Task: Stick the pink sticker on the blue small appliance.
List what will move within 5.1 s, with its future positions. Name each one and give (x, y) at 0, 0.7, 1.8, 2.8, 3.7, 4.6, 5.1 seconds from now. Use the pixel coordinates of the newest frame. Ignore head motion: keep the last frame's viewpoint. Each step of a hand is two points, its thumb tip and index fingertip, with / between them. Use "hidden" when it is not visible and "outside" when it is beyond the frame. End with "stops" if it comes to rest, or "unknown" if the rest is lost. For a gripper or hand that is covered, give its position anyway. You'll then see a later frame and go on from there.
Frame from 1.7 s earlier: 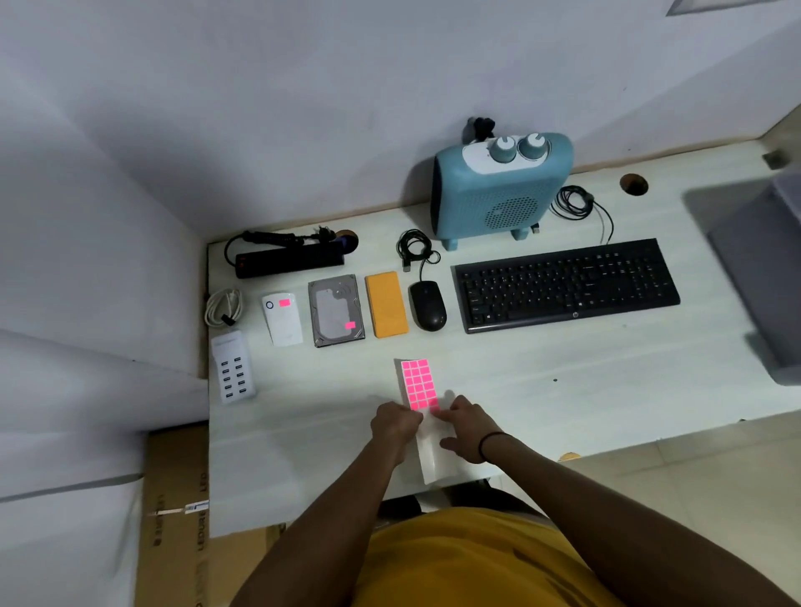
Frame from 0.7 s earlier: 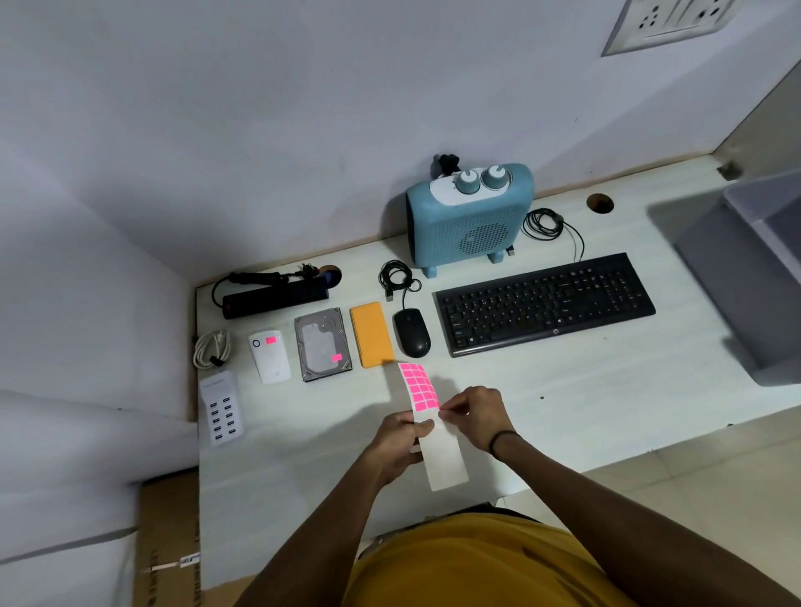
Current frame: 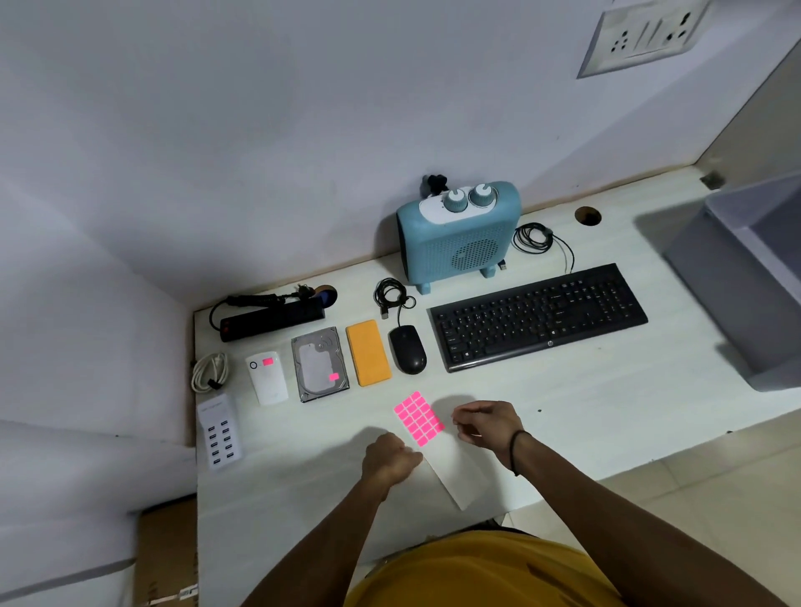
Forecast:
blue fan heater: (459, 237) (464, 231) (456, 232) (459, 175) (473, 179) (418, 243) (423, 255)
small pink sticker: (456, 422) (482, 259) (492, 260) (520, 202) (541, 185) (503, 166) (367, 206)
left hand: (421, 453)/(408, 457) (475, 214)/(460, 165) (494, 233)/(483, 188) (447, 192)/(408, 160) (464, 202)/(408, 104) (388, 289)/(330, 218) (390, 298)/(322, 224)
right hand: (457, 421)/(455, 420) (486, 259)/(485, 259) (494, 262)/(495, 258) (518, 203)/(516, 206) (545, 193)/(540, 191) (512, 175)/(516, 152) (392, 212)/(381, 192)

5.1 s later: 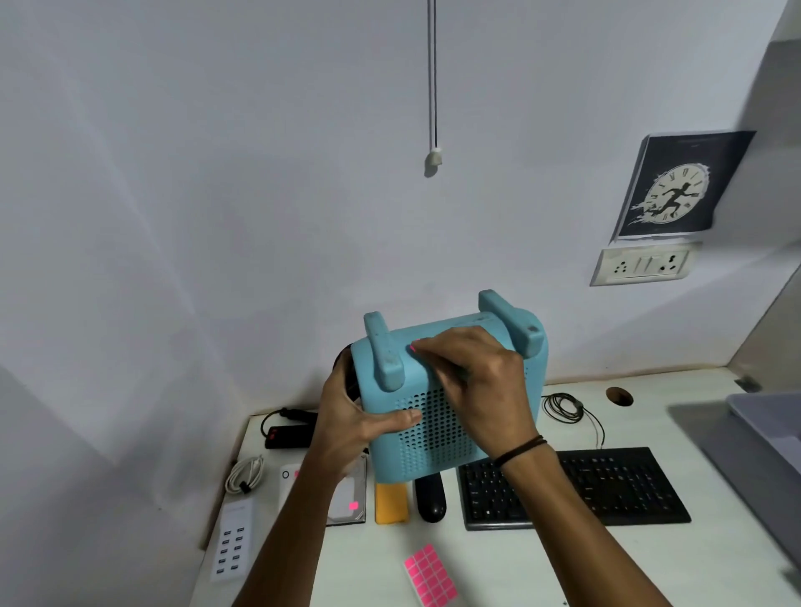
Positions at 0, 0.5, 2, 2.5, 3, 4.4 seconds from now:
blue fan heater: (448, 392) (444, 399) hidden hidden (397, 322) (470, 359)
right hand: (427, 354)/(422, 341) (408, 399)/(412, 360) unknown

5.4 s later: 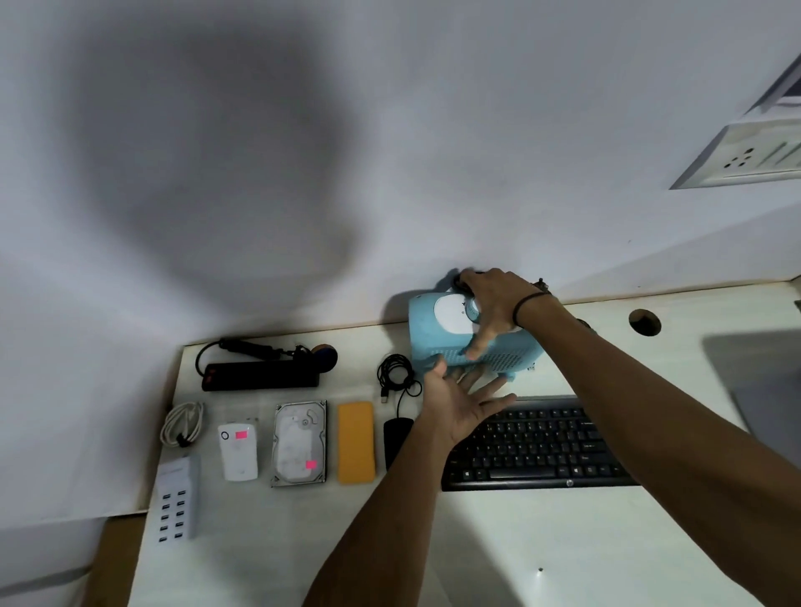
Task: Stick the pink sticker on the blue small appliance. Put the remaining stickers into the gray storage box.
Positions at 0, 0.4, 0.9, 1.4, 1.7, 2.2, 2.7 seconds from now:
pink sticker sheet: (411, 579) (411, 579) (411, 579) (412, 599) (425, 577) (645, 570) outside
left hand: (446, 355)/(476, 363) (425, 373)/(449, 381) (386, 485)/(407, 487) (394, 585)/(411, 586) (410, 580)/(407, 575) (624, 559)/(630, 555) outside
right hand: (461, 357)/(466, 294) (447, 310)/(462, 299) (423, 491)/(424, 484) (414, 590)/(426, 579) (431, 571)/(431, 579) (681, 572)/(680, 565) outside

